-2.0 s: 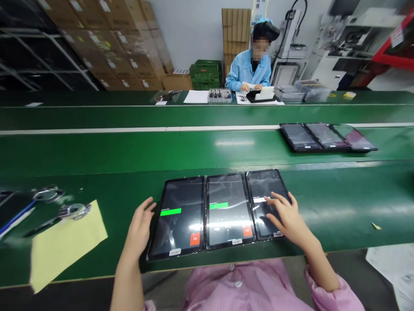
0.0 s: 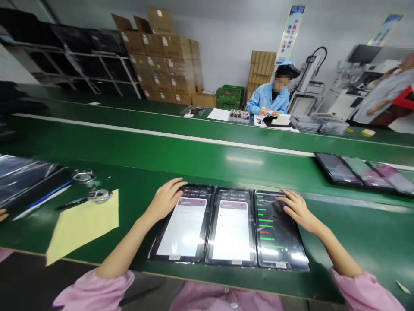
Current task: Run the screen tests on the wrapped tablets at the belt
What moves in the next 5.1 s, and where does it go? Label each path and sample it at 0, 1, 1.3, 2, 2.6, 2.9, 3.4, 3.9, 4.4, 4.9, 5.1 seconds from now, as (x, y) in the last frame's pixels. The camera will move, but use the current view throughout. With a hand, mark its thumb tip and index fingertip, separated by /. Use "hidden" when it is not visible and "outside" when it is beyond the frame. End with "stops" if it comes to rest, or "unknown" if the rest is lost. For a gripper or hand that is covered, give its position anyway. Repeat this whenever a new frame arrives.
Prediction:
left hand: (182, 190)/(187, 184) (167, 185)/(175, 186) (164, 189)/(175, 187) (196, 204)/(201, 190) (202, 204)/(205, 192) (202, 190)/(204, 183) (222, 178)/(211, 191) (258, 190)/(246, 194) (255, 193)/(254, 189) (243, 191)/(242, 190) (239, 186)/(237, 185)
right hand: (282, 207)/(276, 201) (271, 237)/(267, 224) (285, 226)/(274, 216) (275, 203)/(273, 198) (248, 205)/(246, 193) (289, 194)/(282, 199) (286, 173)/(275, 176) (276, 183)/(273, 189) (271, 182)/(274, 194) (272, 194)/(278, 196) (276, 199)/(277, 196)

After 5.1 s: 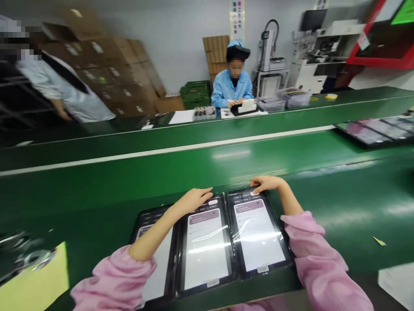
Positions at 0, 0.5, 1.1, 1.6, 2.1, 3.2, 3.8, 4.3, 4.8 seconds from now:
plastic-wrapped black tablet: (154, 255) (154, 255) (154, 255) (154, 255) (154, 255) (151, 256) (145, 262) stops
left hand: (209, 193)/(211, 190) (169, 209)/(170, 203) (151, 247)/(162, 222) (160, 279)/(166, 244) (112, 278)/(118, 257) outside outside unknown
right hand: (250, 195)/(254, 189) (252, 182)/(253, 186) (224, 247)/(227, 222) (228, 250)/(230, 223) (217, 251)/(221, 228) (245, 280)/(241, 264) (251, 271)/(239, 271) (183, 298)/(177, 291) (183, 295)/(180, 286)

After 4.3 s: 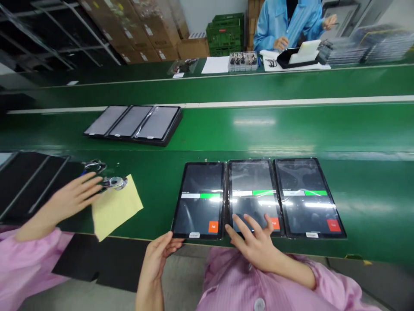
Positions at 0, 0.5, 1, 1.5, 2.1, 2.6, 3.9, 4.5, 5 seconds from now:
right hand: (232, 234)/(227, 228) (231, 232)/(228, 225) (250, 236)/(241, 224) (331, 218)/(327, 205) (310, 212)/(300, 204) (365, 218)/(354, 229) (312, 238)/(299, 230) (325, 168)/(315, 164) (318, 171)/(314, 167)

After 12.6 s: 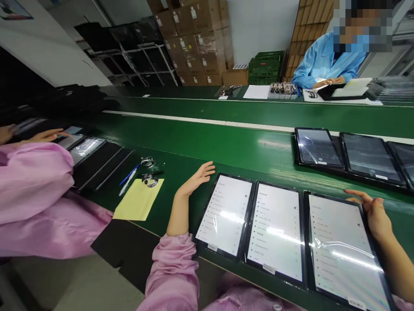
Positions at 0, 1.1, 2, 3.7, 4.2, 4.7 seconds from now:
left hand: (212, 178)/(214, 162) (217, 177)/(217, 166) (209, 209)/(215, 171) (216, 201)/(217, 167) (218, 168)/(222, 167) (217, 170)/(220, 168)
right hand: (376, 193)/(345, 192) (316, 250)/(307, 235) (306, 255)/(301, 232) (319, 287)/(301, 285) (283, 233)/(265, 227) (394, 250)/(387, 245)

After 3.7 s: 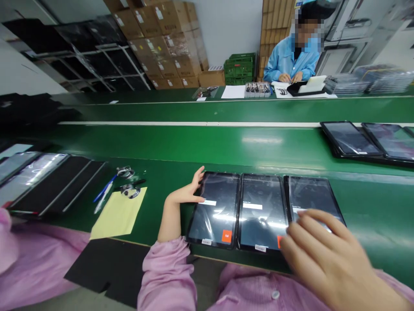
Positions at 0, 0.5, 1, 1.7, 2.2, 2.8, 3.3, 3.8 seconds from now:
left hand: (205, 200)/(203, 167) (204, 167)/(208, 167) (203, 170)/(206, 168) (232, 189)/(234, 171) (233, 191)/(235, 179) (219, 196)/(221, 197) (230, 194)/(229, 194) (229, 194)/(227, 186)
right hand: (294, 245)/(282, 248) (269, 216)/(254, 214) (348, 207)/(345, 205) (295, 176)/(287, 177) (261, 192)/(265, 185) (307, 194)/(305, 194) (283, 195)/(283, 193) (321, 187)/(319, 188)

